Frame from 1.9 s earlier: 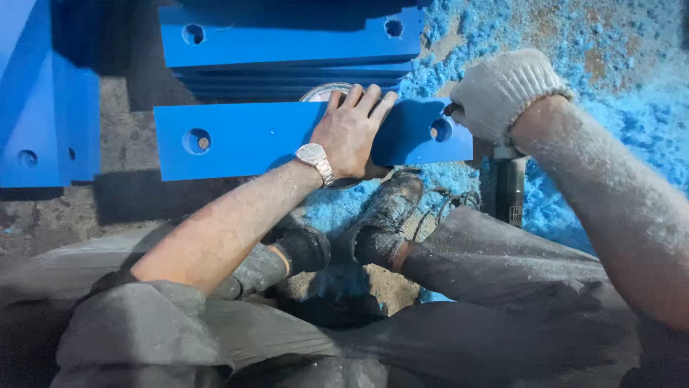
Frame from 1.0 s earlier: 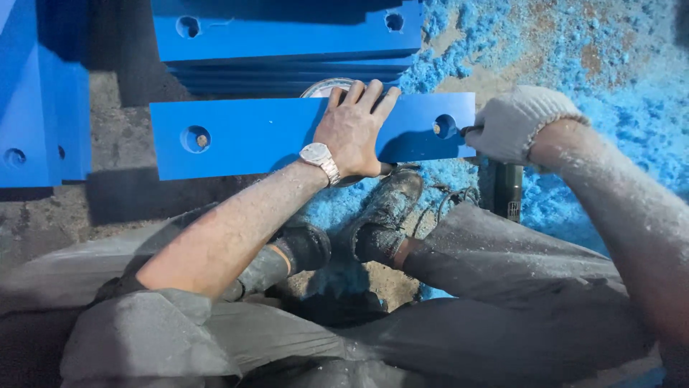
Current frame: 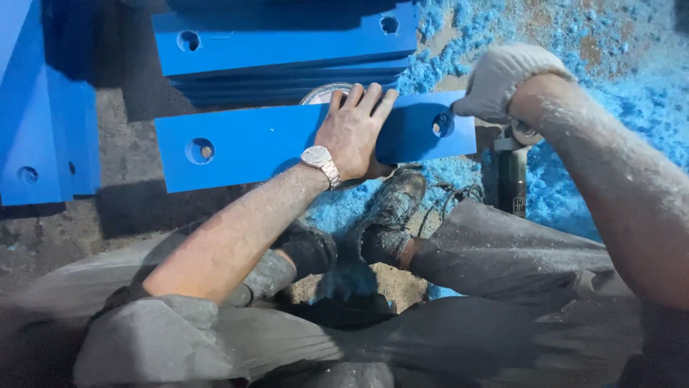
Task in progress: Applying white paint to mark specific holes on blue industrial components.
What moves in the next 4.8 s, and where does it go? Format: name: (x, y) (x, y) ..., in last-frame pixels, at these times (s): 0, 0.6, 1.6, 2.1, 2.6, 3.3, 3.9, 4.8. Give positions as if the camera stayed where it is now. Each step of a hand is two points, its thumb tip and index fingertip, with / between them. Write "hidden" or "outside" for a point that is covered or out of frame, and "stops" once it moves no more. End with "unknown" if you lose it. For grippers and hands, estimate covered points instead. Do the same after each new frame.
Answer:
small black-handled deburring tool: (453, 109) (517, 82) (488, 107) (471, 138) (433, 134) (466, 126) (429, 136) (455, 112)
blue two-hole plate: (317, 139) (321, 145) (342, 150) (315, 147) (310, 147) (312, 146) (310, 147) (280, 150)
left hand: (387, 176)/(392, 89) (366, 189)/(395, 105) (369, 174)/(374, 94) (364, 189)/(402, 131) (373, 177)/(384, 95) (368, 173)/(387, 94) (382, 176)/(384, 93) (301, 192)/(329, 101)
right hand: (453, 106)/(487, 97) (518, 95)/(532, 90) (492, 124)/(493, 105) (475, 151)/(479, 145) (446, 133)/(454, 133) (470, 127)/(489, 135) (442, 132)/(461, 138) (463, 125)/(464, 110)

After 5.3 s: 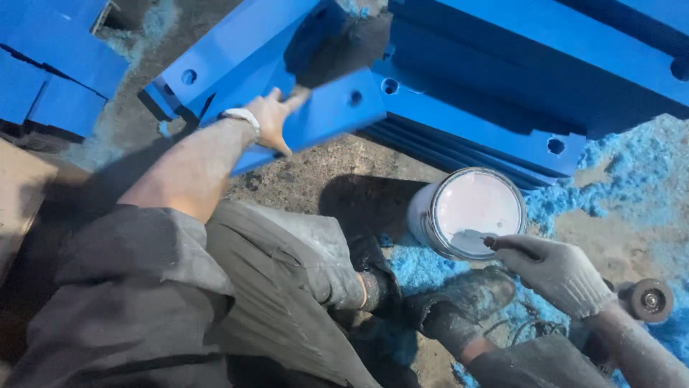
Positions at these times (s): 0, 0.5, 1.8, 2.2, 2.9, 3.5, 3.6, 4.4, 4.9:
small black-handled deburring tool: (497, 244) (499, 246) (494, 251) (505, 259) (607, 242) (576, 243) (573, 240) (586, 265) (555, 249)
blue two-hole plate: (282, 127) (249, 66) stops
blue two-hole plate: (469, 119) (469, 119) (469, 130) (458, 137) (444, 189) (451, 190) stops
left hand: (285, 164)/(306, 91) (355, 92)/(368, 64) (399, 153)/(421, 94) (419, 159)/(448, 101) (393, 218)/(435, 151) (469, 250)/(516, 187) (471, 246)/(522, 190) (478, 249)/(530, 190) (485, 254)/(534, 190)
right hand: (497, 253)/(497, 244) (502, 255)/(501, 246) (496, 264)/(494, 249) (513, 267)/(505, 252) (616, 257)/(617, 237) (580, 255)/(589, 261) (579, 250)/(590, 252) (590, 269)/(605, 281) (573, 262)/(588, 281)

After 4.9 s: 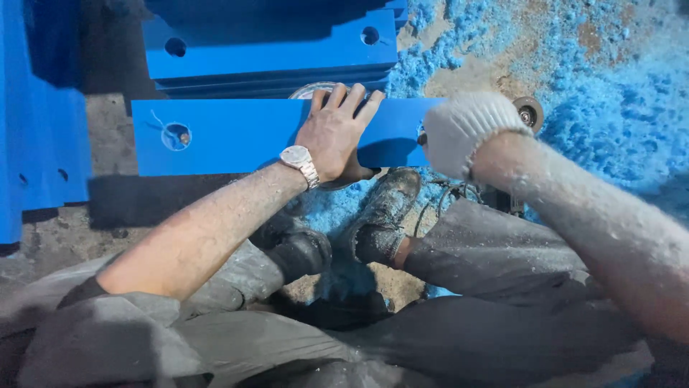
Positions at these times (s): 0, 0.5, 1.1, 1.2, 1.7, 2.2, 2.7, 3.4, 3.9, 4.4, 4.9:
small black-handled deburring tool: (423, 139) (427, 114) (459, 116) (449, 120) (441, 110) (479, 102) (471, 100) (477, 105) (451, 109) (441, 95) (457, 116)
blue two-hole plate: (298, 135) (297, 135) (302, 137) (302, 135) (300, 136) (299, 141) (328, 165) (327, 146) (296, 132) stops
left hand: (371, 176)/(379, 90) (371, 178)/(377, 90) (373, 173)/(379, 91) (374, 175)/(377, 92) (369, 172)/(378, 93) (371, 180)/(375, 92) (353, 214)/(382, 207) (360, 159)/(367, 85) (356, 167)/(373, 84) (346, 163)/(372, 79) (363, 169)/(374, 80)
right hand: (441, 144)/(462, 153) (429, 119)/(456, 114) (460, 124)/(481, 130) (451, 127)/(470, 133) (442, 112)/(477, 132) (490, 110)/(500, 103) (481, 111)/(493, 98) (486, 115)/(487, 100) (456, 119)/(452, 107) (443, 100)/(454, 86) (456, 120)/(479, 130)

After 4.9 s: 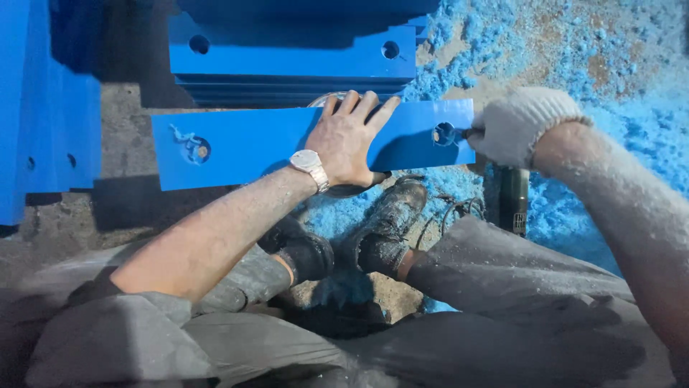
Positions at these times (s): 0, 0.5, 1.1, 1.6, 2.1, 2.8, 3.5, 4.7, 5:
small black-handled deburring tool: (470, 134) (439, 143) (458, 119) (476, 110) (383, 145) (381, 162) (371, 165) (450, 119) (446, 120)
blue two-hole plate: (315, 141) (313, 140) (312, 145) (312, 143) (156, 145) outside stops
blue two-hole plate: (293, 50) (293, 50) (293, 50) (293, 50) (293, 50) (293, 50) (303, 71) (302, 135) (300, 133)
left hand: (375, 179)/(393, 93) (378, 181)/(391, 96) (369, 178)/(392, 96) (354, 186)/(374, 97) (187, 179)/(191, 94) (188, 99)/(190, 71) (259, 118)/(240, 48) (308, 184)/(309, 98) (337, 179)/(333, 96)
right hand: (470, 138)/(492, 148) (457, 147)/(472, 156) (464, 123)/(476, 107) (487, 128)/(491, 114) (390, 159)/(388, 144) (381, 176)/(384, 164) (372, 177)/(372, 164) (459, 126)/(455, 107) (452, 130)/(449, 119)

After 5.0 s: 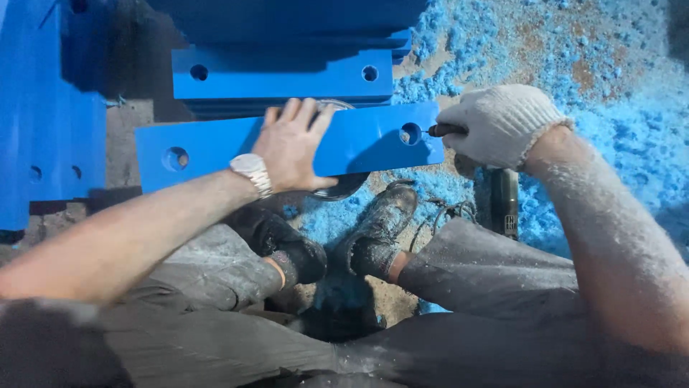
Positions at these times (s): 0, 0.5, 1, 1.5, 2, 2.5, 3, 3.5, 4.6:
small black-handled deburring tool: (441, 129) (437, 115) (450, 130) (423, 143) (427, 116) (486, 95) (460, 120) (472, 122) (458, 136)
blue two-hole plate: (292, 147) (298, 148) (295, 150) (290, 149) (295, 149) (297, 155) (345, 160) (317, 151) (305, 150)
left hand: (333, 190)/(327, 106) (353, 178)/(363, 102) (349, 178)/(363, 102) (367, 181)/(364, 98) (367, 184)/(367, 100) (360, 193)/(370, 111) (331, 226)/(389, 216) (339, 180)/(362, 114) (362, 187)/(375, 103)
right hand: (448, 139)/(445, 127) (447, 124)/(452, 113) (463, 138)/(471, 142) (445, 145)/(464, 154) (432, 119)/(441, 106) (496, 107)/(504, 95) (465, 133)/(473, 116) (477, 137)/(482, 116) (461, 140)/(465, 136)

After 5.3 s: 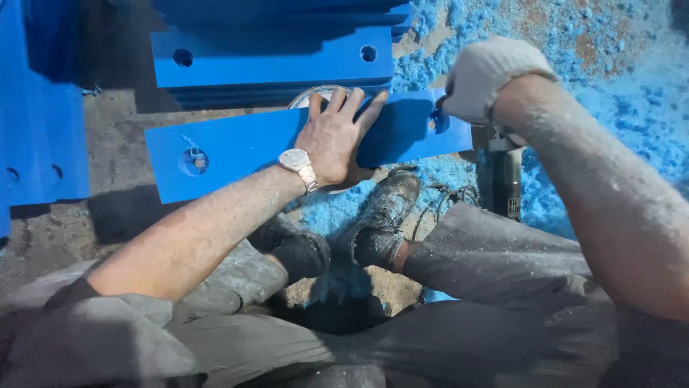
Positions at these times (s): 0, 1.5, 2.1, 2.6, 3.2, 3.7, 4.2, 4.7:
small black-handled deburring tool: (442, 103) (466, 119) (479, 117) (362, 134) (345, 139) (341, 145) (337, 142) (429, 132)
blue two-hole plate: (313, 143) (314, 143) (320, 153) (104, 168) (101, 129) (131, 122) stops
blue two-hole plate: (274, 57) (274, 57) (274, 57) (274, 57) (274, 57) (274, 57) (295, 74) (244, 70)
left hand: (365, 173)/(382, 89) (374, 179)/(384, 94) (350, 193)/(364, 105) (151, 188)/(105, 118) (114, 97)/(103, 77) (238, 102)/(240, 80) (302, 113)/(289, 51) (264, 115)/(250, 36)
right hand: (454, 105)/(464, 98) (474, 125)/(483, 121) (484, 124)/(487, 117) (364, 149)/(365, 137) (351, 156)/(349, 136) (344, 157)/(341, 135) (340, 155)/(339, 137) (437, 144)/(429, 129)

